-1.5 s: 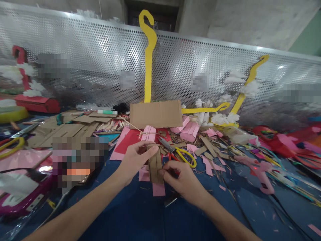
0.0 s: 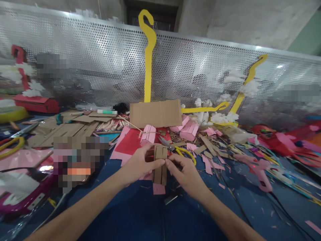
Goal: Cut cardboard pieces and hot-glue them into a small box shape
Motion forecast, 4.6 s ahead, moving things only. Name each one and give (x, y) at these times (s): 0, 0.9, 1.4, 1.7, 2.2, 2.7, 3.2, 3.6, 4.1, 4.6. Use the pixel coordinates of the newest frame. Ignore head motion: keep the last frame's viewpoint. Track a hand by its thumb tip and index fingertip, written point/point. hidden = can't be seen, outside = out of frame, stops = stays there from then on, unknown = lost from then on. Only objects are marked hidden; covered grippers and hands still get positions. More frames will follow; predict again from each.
small hexagonal cardboard box: (159, 167) (159, 168) (159, 168) (159, 169) (159, 169) (159, 166) (160, 166) (163, 150) (161, 147) (149, 136)
narrow cardboard strip: (165, 168) (165, 169) (164, 170) (164, 171) (164, 171) (165, 171) (165, 170) (167, 164) (167, 162) (161, 177)
left hand: (166, 161)/(165, 148) (165, 155)/(166, 151) (165, 154)/(165, 152) (165, 154)/(166, 152) (165, 154)/(165, 152) (165, 152)/(165, 147) (165, 154)/(166, 147) (166, 158)/(164, 143) (163, 154)/(162, 138) (152, 141)/(150, 127)
right hand: (166, 160)/(169, 170) (166, 159)/(170, 171) (165, 163)/(169, 174) (166, 163)/(170, 174) (165, 161)/(168, 170) (165, 163)/(167, 170) (167, 161)/(169, 167) (170, 160)/(168, 162) (172, 159)/(172, 165) (182, 162)/(180, 156)

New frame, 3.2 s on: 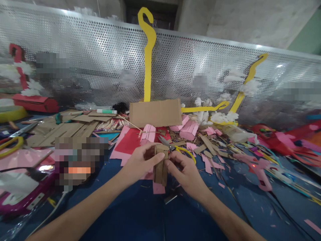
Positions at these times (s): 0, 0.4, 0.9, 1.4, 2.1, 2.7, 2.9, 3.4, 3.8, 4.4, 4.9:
small hexagonal cardboard box: (160, 165) (162, 150) (161, 147) (149, 135) (145, 145) (149, 155) stops
narrow cardboard strip: (165, 169) (167, 163) (166, 161) (161, 177) stops
scissors with red and yellow handles: (176, 148) (176, 148) (176, 148) (174, 151) (184, 140) (176, 145) stops
left hand: (165, 154)/(166, 147) (165, 158)/(164, 142) (162, 154)/(161, 137) (152, 140)/(150, 127) (146, 133)/(146, 131) (156, 144)/(157, 136) (156, 145)/(158, 137) (157, 146)/(159, 140) (155, 147)/(157, 138) (156, 146)/(158, 145) (157, 146)/(159, 142)
right hand: (166, 161)/(169, 167) (169, 159)/(167, 162) (171, 158)/(172, 164) (182, 161)/(180, 156) (180, 149)/(184, 143) (176, 153)/(184, 142) (177, 154)/(184, 143) (179, 154)/(185, 145) (178, 154)/(185, 148) (177, 153)/(184, 147) (176, 154)/(184, 145)

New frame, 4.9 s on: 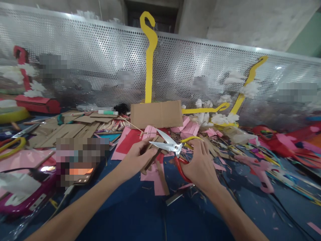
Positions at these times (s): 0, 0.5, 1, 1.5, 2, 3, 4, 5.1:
right hand: (177, 155)/(186, 146) (179, 155)/(186, 147) (180, 155)/(188, 150) (181, 155)/(188, 151) (179, 155)/(188, 151) (178, 158)/(182, 156) stops

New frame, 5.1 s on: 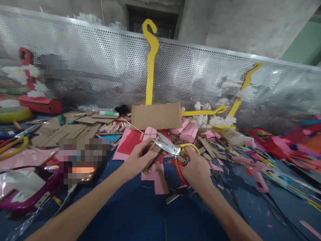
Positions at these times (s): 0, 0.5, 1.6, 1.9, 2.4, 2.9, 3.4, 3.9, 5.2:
small hexagonal cardboard box: (151, 157) (152, 152) (156, 168) (156, 166) (153, 160) (153, 155) (149, 147) (154, 147) (164, 163)
narrow cardboard strip: (163, 178) (163, 178) (163, 178) (163, 178) (163, 178) (163, 178) (163, 178) (161, 171) (173, 164)
scissors with red and yellow handles: (178, 151) (182, 148) (187, 149) (191, 148) (188, 149) (185, 148) (176, 153) (179, 152) (179, 152)
left hand: (158, 152)/(161, 146) (154, 147)/(158, 139) (166, 162)/(168, 161) (164, 158)/(165, 153) (155, 144)/(161, 151) (151, 142)/(158, 146) (146, 139)/(153, 138) (151, 137)/(149, 140) (165, 157)/(169, 145)
right hand: (176, 159)/(182, 157) (175, 155)/(183, 152) (174, 157)/(174, 160) (178, 151)/(182, 161) (177, 150)/(181, 157) (177, 151)/(179, 156) (181, 155)/(183, 150) (167, 175)/(164, 172) (171, 161)/(171, 163)

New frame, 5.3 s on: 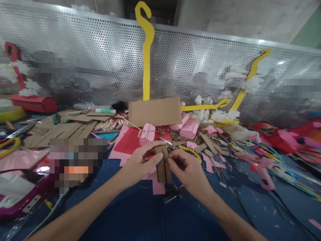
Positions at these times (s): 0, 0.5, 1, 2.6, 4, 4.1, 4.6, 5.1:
small hexagonal cardboard box: (161, 165) (158, 169) (155, 165) hidden (153, 162) stops
narrow cardboard strip: (168, 166) (164, 173) (159, 167) (155, 166) (155, 160) (156, 158) (153, 159) (152, 159)
left hand: (163, 154)/(167, 142) (164, 154)/(166, 148) (158, 145)/(159, 144) unknown
right hand: (169, 160)/(169, 162) (167, 166)/(167, 168) (161, 169)/(162, 175) (161, 172)/(164, 180) (161, 171)/(161, 172) (163, 171)/(162, 162) (162, 173)/(156, 165) (162, 173)/(155, 166)

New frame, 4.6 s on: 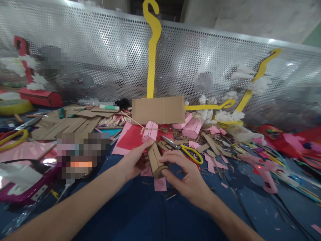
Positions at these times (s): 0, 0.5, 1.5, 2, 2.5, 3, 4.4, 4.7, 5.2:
small hexagonal cardboard box: (156, 161) (156, 161) (157, 159) (160, 161) (163, 159) (154, 152) (149, 156) (150, 152) (156, 159)
narrow cardboard strip: (159, 155) (158, 155) (154, 158) (160, 164) (176, 156) (168, 157) (157, 161) (160, 157) (163, 145)
left hand: (155, 139)/(154, 148) (156, 139)/(155, 147) (153, 139)/(160, 142) (161, 143)/(162, 141) (165, 149)/(165, 142) (167, 154)/(167, 156) (160, 146)/(158, 146) (163, 160)/(163, 157) (164, 148)/(160, 149)
right hand: (165, 170)/(159, 162) (164, 170)/(158, 163) (162, 178)/(155, 169) (164, 166)/(164, 164) (177, 152)/(178, 160) (170, 156)/(172, 165) unknown

